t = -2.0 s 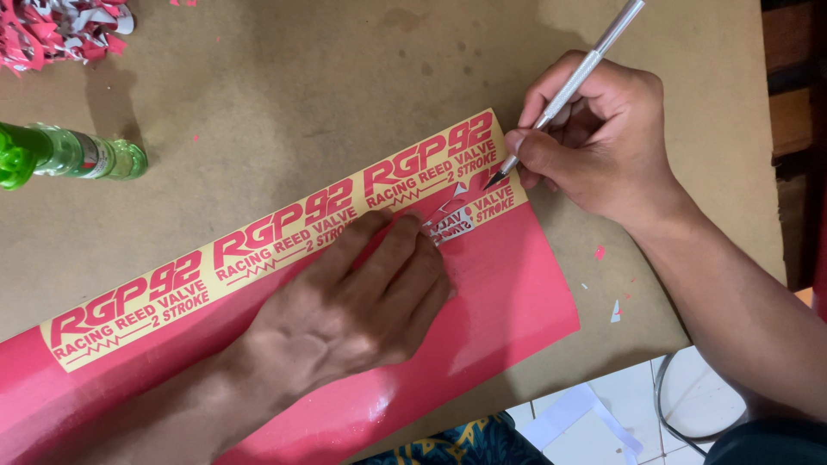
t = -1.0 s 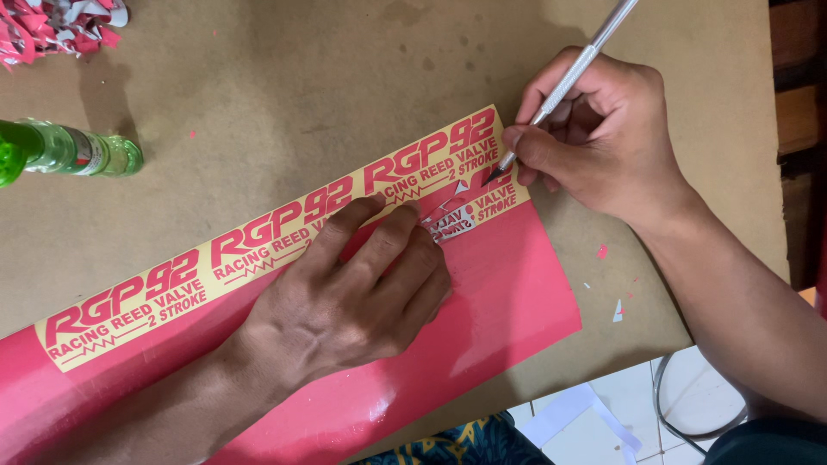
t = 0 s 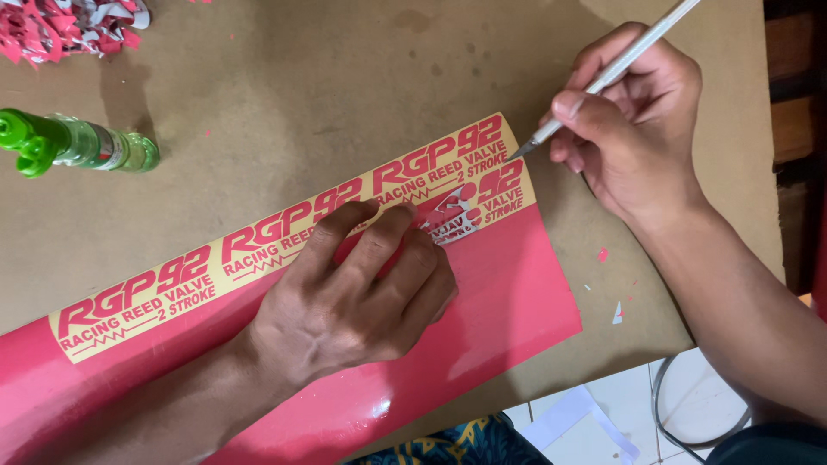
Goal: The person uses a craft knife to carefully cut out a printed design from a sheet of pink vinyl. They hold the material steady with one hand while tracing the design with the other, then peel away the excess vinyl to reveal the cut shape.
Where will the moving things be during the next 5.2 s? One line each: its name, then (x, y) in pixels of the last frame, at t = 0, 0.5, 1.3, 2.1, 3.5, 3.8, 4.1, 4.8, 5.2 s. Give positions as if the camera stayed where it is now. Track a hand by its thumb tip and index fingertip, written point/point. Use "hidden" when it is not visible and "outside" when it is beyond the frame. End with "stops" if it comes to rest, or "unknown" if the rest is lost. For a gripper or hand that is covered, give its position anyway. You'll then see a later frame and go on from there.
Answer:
silver craft knife: (602, 80) (561, 120) (551, 117) (551, 117) (551, 125) (546, 129) (546, 130) stops
left hand: (426, 251)/(422, 255) (442, 257)/(419, 257) (460, 278)/(417, 258) (461, 281)/(412, 257) (461, 283)/(413, 261) (465, 282)/(411, 261) (462, 281)/(412, 259) stops
right hand: (550, 94)/(581, 94) (499, 162)/(524, 149) (494, 160)/(518, 150) (493, 160)/(517, 151) (492, 164)/(516, 153) (486, 169)/(513, 161) (486, 173)/(512, 161) (493, 175)/(520, 168) (490, 179)/(516, 168)

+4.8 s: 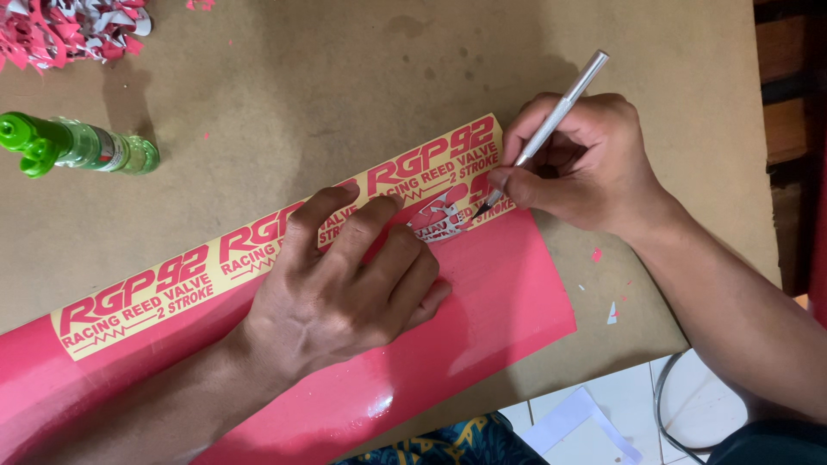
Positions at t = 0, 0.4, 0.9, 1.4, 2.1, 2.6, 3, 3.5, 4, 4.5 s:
silver craft knife: (543, 133) (540, 136) (540, 138) (536, 143) (538, 142) (542, 136) (544, 133) (560, 107) (542, 108) (533, 108)
right hand: (486, 175)/(513, 168) (484, 179)/(509, 169) (483, 181)/(511, 170) (477, 189)/(500, 176) (480, 185)/(504, 175) (483, 181)/(511, 170) (484, 178)/(511, 169) (499, 144)/(523, 136) (481, 138)/(509, 135) (477, 141)/(500, 136)

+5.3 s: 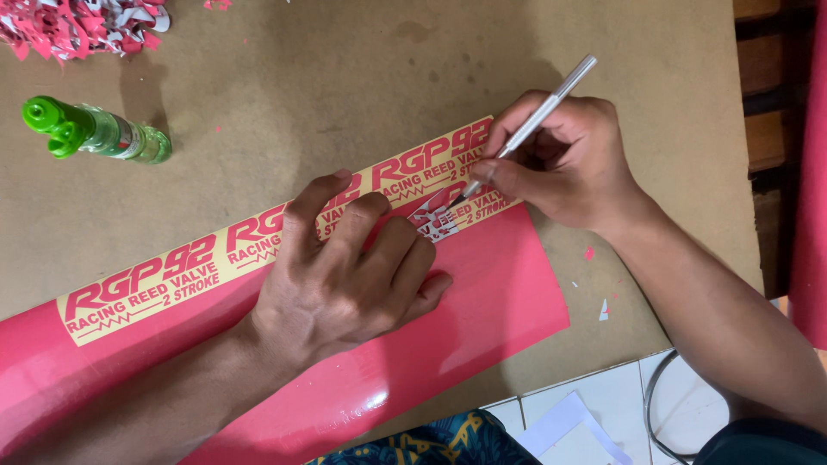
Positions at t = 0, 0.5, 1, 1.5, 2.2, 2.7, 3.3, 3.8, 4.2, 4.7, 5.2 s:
silver craft knife: (525, 130) (533, 128) (531, 131) (571, 98) (571, 96) (559, 95) (567, 92) (525, 137) (551, 112) (522, 137) (517, 140)
right hand: (470, 168)/(491, 158) (479, 163)/(501, 153) (475, 167)/(499, 159) (508, 130)/(535, 123) (509, 127)/(534, 120) (502, 130)/(525, 122) (511, 129)/(537, 119) (468, 175)/(490, 161) (493, 143)/(516, 135) (467, 172)/(484, 164) (463, 183)/(483, 167)

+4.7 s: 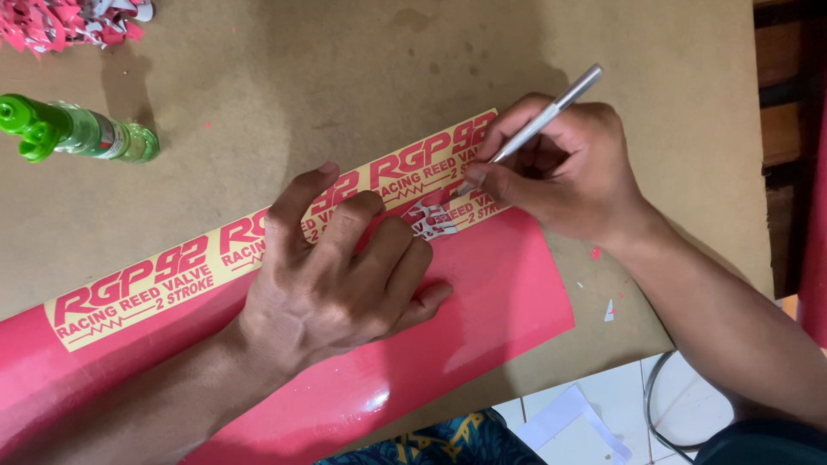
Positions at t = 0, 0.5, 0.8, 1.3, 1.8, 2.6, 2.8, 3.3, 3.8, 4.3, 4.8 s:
silver craft knife: (527, 133) (521, 135) (517, 128) (534, 146) (525, 136) (532, 145) (533, 147) (523, 144) (524, 152) (530, 158) (525, 171)
left hand: (448, 275)/(390, 254) (446, 275)/(391, 251) (451, 278)/(394, 251) (447, 274)/(399, 249) (446, 276)/(395, 252) (439, 264)/(400, 247) (437, 264)/(405, 238) (443, 271)/(392, 254) (445, 272)/(396, 250) (442, 259)/(402, 255) (406, 226)/(404, 254)
right hand: (468, 169)/(487, 161) (464, 181)/(486, 164) (463, 168)/(484, 158) (475, 186)/(490, 168) (478, 181)/(495, 152) (490, 187)/(513, 162) (496, 189)/(511, 163) (479, 189)/(497, 165) (484, 193)/(499, 163) (486, 198)/(502, 171) (475, 212)/(489, 191)

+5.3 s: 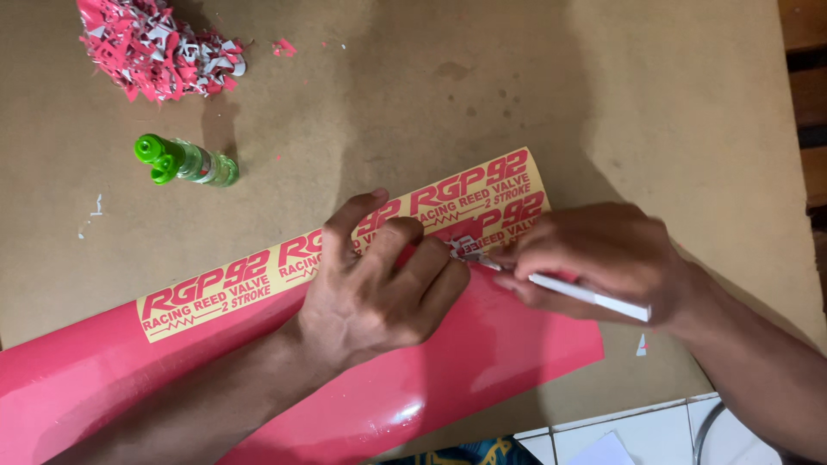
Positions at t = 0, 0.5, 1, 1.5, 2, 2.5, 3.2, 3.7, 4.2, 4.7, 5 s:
silver craft knife: (561, 287) (590, 316) (594, 185) (590, 203) (548, 228) (558, 229) (609, 140) (597, 148) (610, 135) (585, 152) (586, 151)
left hand: (443, 246)/(437, 270) (443, 243)/(437, 267) (471, 265)/(438, 268) (442, 312)/(412, 278) (432, 301)/(413, 277) (436, 307)/(413, 272) (433, 295)/(402, 281) (436, 298)/(405, 276) (436, 303)/(410, 276) (407, 285)/(412, 281) (416, 285)/(406, 279)
right hand: (504, 280)/(550, 295) (527, 301)/(539, 290) (534, 180)/(537, 179) (509, 216)/(509, 217) (488, 243)/(495, 210) (501, 215)/(505, 200) (549, 193)/(564, 169) (531, 201)/(553, 187) (547, 170)/(558, 165) (537, 202)/(548, 187) (537, 199)/(553, 189)

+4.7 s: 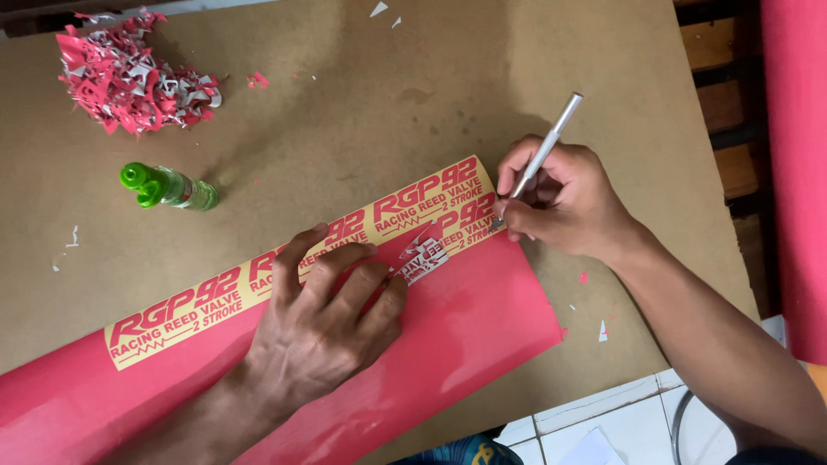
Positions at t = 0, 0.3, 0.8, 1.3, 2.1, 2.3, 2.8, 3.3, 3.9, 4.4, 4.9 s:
silver craft knife: (538, 160) (538, 160) (532, 160) (529, 157) (536, 156) (535, 158) (533, 161) (533, 163) (531, 163) (514, 192) (520, 169)
left hand: (389, 288)/(393, 284) (397, 287)/(387, 283) stops
right hand: (500, 208)/(509, 193) (501, 205)/(513, 194) (501, 208)/(509, 195) (496, 204)/(508, 192) (494, 201)/(513, 191) (495, 204)/(511, 193) (497, 207)/(511, 197) (499, 207)/(509, 200) (497, 208)/(510, 199) (467, 236)/(486, 226) (470, 210)/(492, 201)

